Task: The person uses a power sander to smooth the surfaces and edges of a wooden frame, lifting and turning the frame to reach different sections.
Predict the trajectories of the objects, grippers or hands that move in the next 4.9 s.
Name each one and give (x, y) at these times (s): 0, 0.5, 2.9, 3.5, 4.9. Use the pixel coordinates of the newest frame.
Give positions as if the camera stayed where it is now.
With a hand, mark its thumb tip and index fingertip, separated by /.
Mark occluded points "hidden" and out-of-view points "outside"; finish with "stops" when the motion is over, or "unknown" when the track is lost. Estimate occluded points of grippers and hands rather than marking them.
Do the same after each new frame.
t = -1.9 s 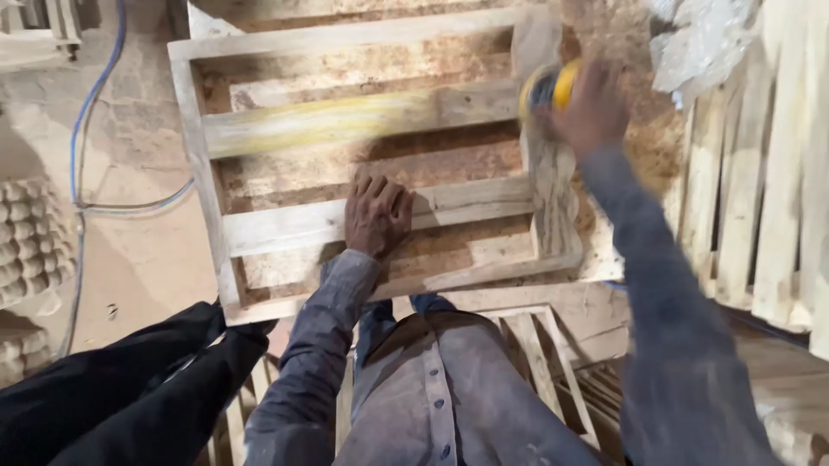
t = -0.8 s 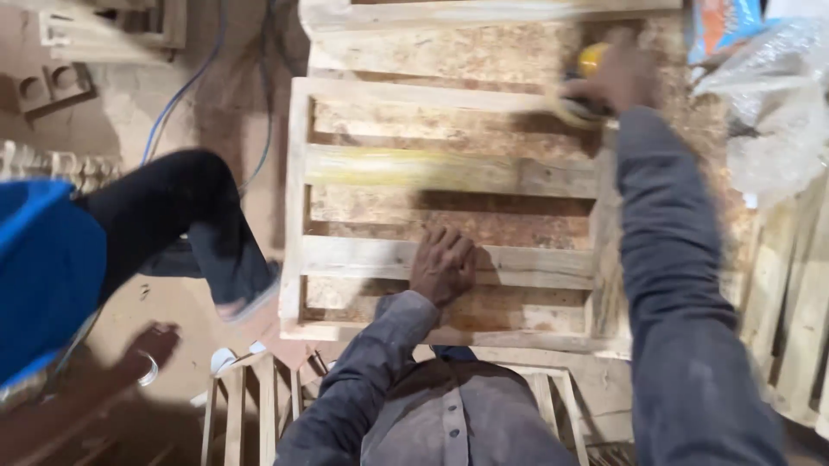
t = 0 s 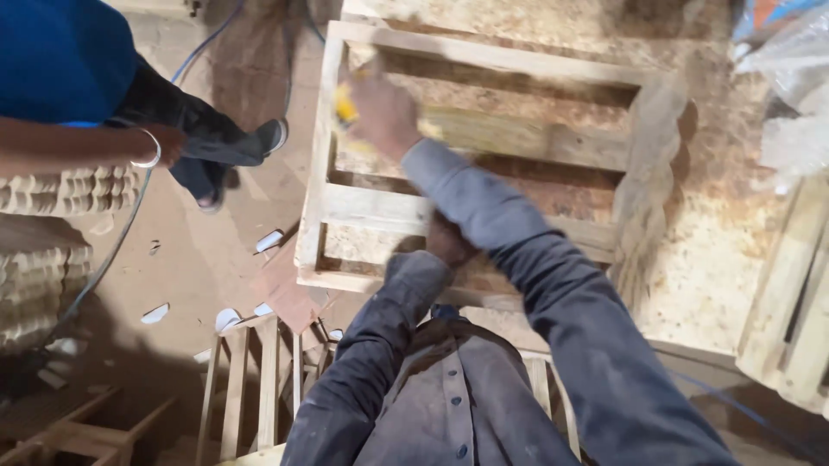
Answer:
yellow and black power sander: (352, 106) (673, 212) (646, 337) (676, 89) (671, 117)
slatted wooden frame: (486, 175) (510, 187) (495, 199) (495, 197) (515, 144)
left hand: (483, 229)/(478, 211) (531, 165)/(530, 109) (555, 82)/(548, 69) (474, 177)/(447, 128) (444, 165)/(435, 129)
right hand: (352, 135)/(349, 84) (654, 223)/(727, 185) (626, 339)/(672, 332) (649, 104)/(733, 54) (674, 111)/(735, 87)

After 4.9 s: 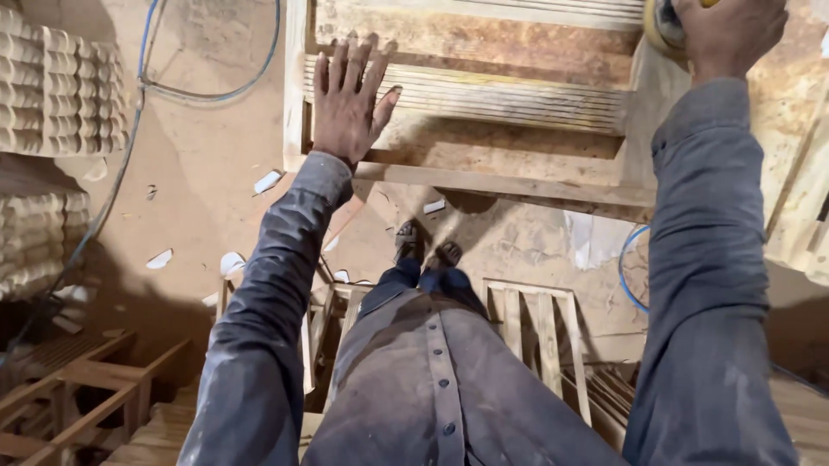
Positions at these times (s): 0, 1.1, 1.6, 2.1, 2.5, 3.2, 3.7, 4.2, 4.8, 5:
yellow and black power sander: (674, 19) hidden outside (658, 21) (652, 25) (641, 24) (650, 14) (643, 6) outside (663, 20)
slatted wooden frame: (479, 58) (460, 85) (455, 55) (457, 73) (456, 76) (443, 80) (452, 74) (445, 63) (442, 65) (445, 73)
left hand: (399, 89)/(386, 44) (381, 79)/(365, 37) (377, 80)/(363, 33) (377, 83)/(361, 38) (378, 83)/(362, 41) (370, 78)/(354, 34) (373, 89)/(358, 49) (376, 97)/(359, 59) (390, 115)/(352, 56) (393, 139)/(356, 77)

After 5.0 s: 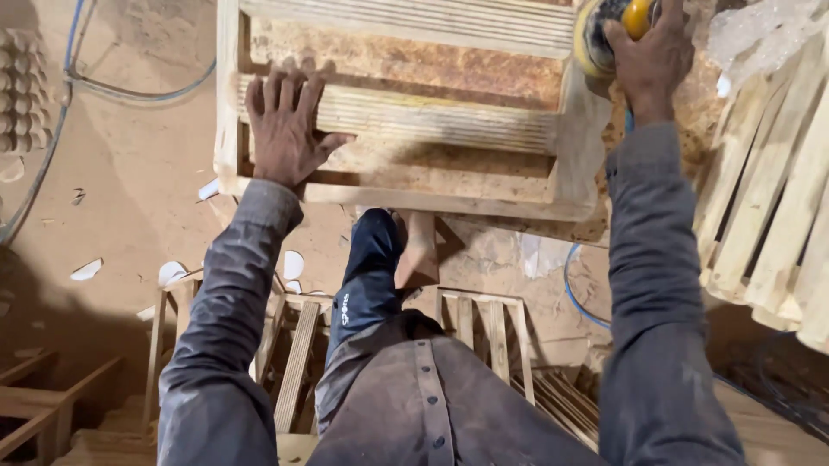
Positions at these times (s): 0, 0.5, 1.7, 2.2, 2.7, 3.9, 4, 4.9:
yellow and black power sander: (613, 28) (558, 196) (585, 110) (575, 169) (550, 207) (397, 185) (312, 185) (346, 205)
slatted wooden frame: (408, 75) (439, 133) (437, 137) (433, 133) (431, 133) (421, 126) stops
left hand: (358, 141)/(318, 78) (384, 190)/(367, 147) (389, 176)/(361, 131) (392, 169)/(362, 123) (396, 176)/(364, 132) (393, 191)/(393, 181) (300, 188)/(308, 177) (341, 217)/(347, 211)
right hand: (606, 42)/(651, 11) (544, 199)/(592, 177) (564, 130)/(610, 103) (546, 202)/(586, 185) (535, 220)/(572, 203) (391, 219)/(392, 200) (312, 205)/(309, 188) (350, 238)/(347, 200)

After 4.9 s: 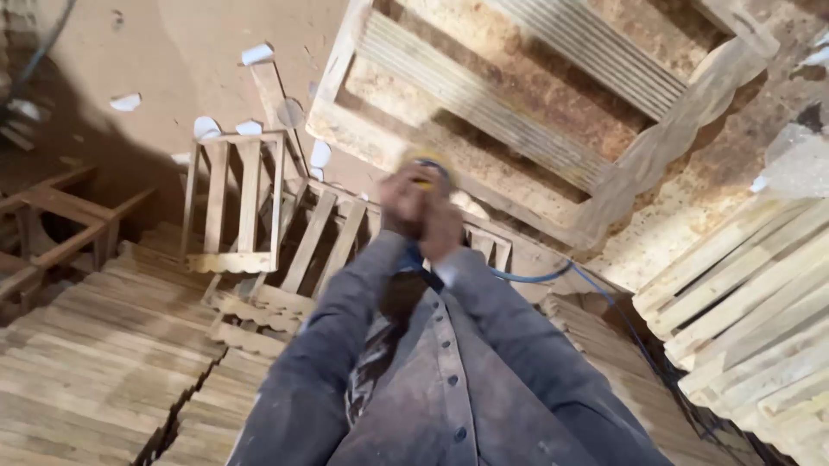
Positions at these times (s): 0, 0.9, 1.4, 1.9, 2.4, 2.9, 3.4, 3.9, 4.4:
yellow and black power sander: (425, 175) (394, 57) (518, 148) (449, 65) (645, 202) (496, 128) (592, 73) (682, 108) (547, 52)
slatted wooden frame: (525, 84) (525, 84) (525, 84) (525, 84) (539, 110) (540, 106) (545, 108) (549, 115) (546, 122)
left hand: (416, 188)/(423, 182) (376, 39)/(390, 46) (524, 143)/(532, 141) (446, 76)/(445, 68) (510, 101)/(515, 85) (438, 57)/(404, 35) (439, 66)/(402, 28) (447, 80)/(414, 38) (456, 70)/(423, 35)
right hand: (416, 212)/(429, 171) (378, 62)/(398, 34) (509, 176)/(535, 148) (436, 80)/(448, 57) (624, 205)/(691, 204) (492, 146)/(509, 118) (582, 80)/(629, 58) (649, 113)/(709, 96) (514, 76)/(559, 33)

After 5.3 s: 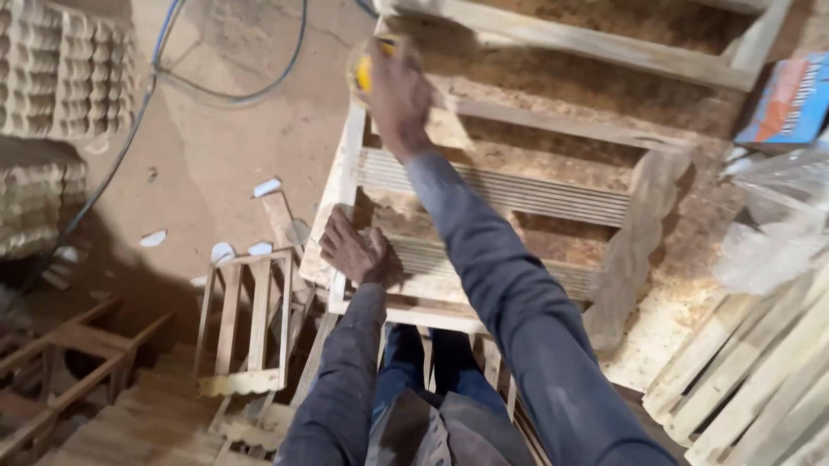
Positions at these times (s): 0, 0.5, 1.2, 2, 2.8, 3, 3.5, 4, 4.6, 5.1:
yellow and black power sander: (373, 70) (610, 137) (449, 84) (639, 143) (333, 169) (343, 153) (445, 156) (650, 294) (679, 264) (687, 252)
slatted wooden frame: (495, 223) (488, 231) (476, 222) (488, 228) (482, 243) (488, 252) (493, 234) (497, 237) (493, 245) (488, 243)
left hand: (376, 223)/(335, 206) (376, 232)/(336, 208) (367, 225)/(325, 204) (370, 226)/(329, 207) (372, 235)/(328, 216) (376, 239)/(330, 222) (380, 233)/(335, 213) (383, 233)/(344, 213) stops
right hand: (357, 95)/(374, 41) (585, 151)/(655, 114) (432, 109)/(468, 52) (616, 153)/(675, 139) (329, 184)/(317, 151) (330, 177)/(330, 134) (429, 180)/(447, 140) (627, 290)/(699, 275) (662, 262)/(734, 253) (667, 255)/(743, 248)

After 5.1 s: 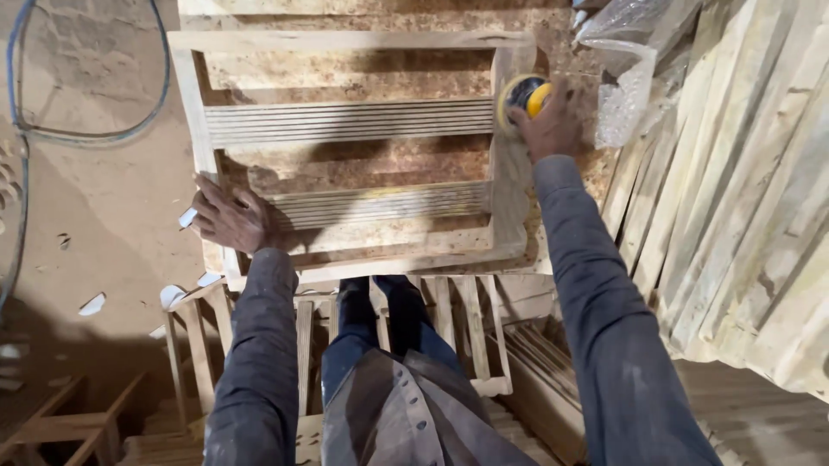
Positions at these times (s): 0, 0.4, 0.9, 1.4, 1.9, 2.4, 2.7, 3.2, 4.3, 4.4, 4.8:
yellow and black power sander: (526, 101) (495, 277) (595, 314) (385, 52) (455, 84) (574, 23) outside (463, 136) outside (169, 104) (469, 101)
slatted wooden frame: (356, 158) (358, 157) (404, 222) (325, 123) (321, 143) (342, 130) (358, 132) (363, 142) (369, 105) (389, 110) (360, 153)
left hand: (241, 186)/(200, 176) (364, 277)/(364, 254) (368, 273)/(358, 251) (290, 93)/(254, 58) (293, 98)/(263, 63) (315, 121)/(274, 80) (322, 117)/(281, 73) (121, 183)/(66, 165) (98, 125)/(75, 129) (118, 126)/(85, 122) (136, 186)/(100, 177)
right hand: (513, 111)/(565, 77) (477, 286)/(512, 269) (573, 321)/(640, 301) (382, 102)/(431, 0) (442, 138)/(514, 14) (532, 80)/outside (714, 7)/outside (436, 167)/(480, 35) (444, 70)/outside (216, 171)/(130, 42) (466, 149)/(522, 39)

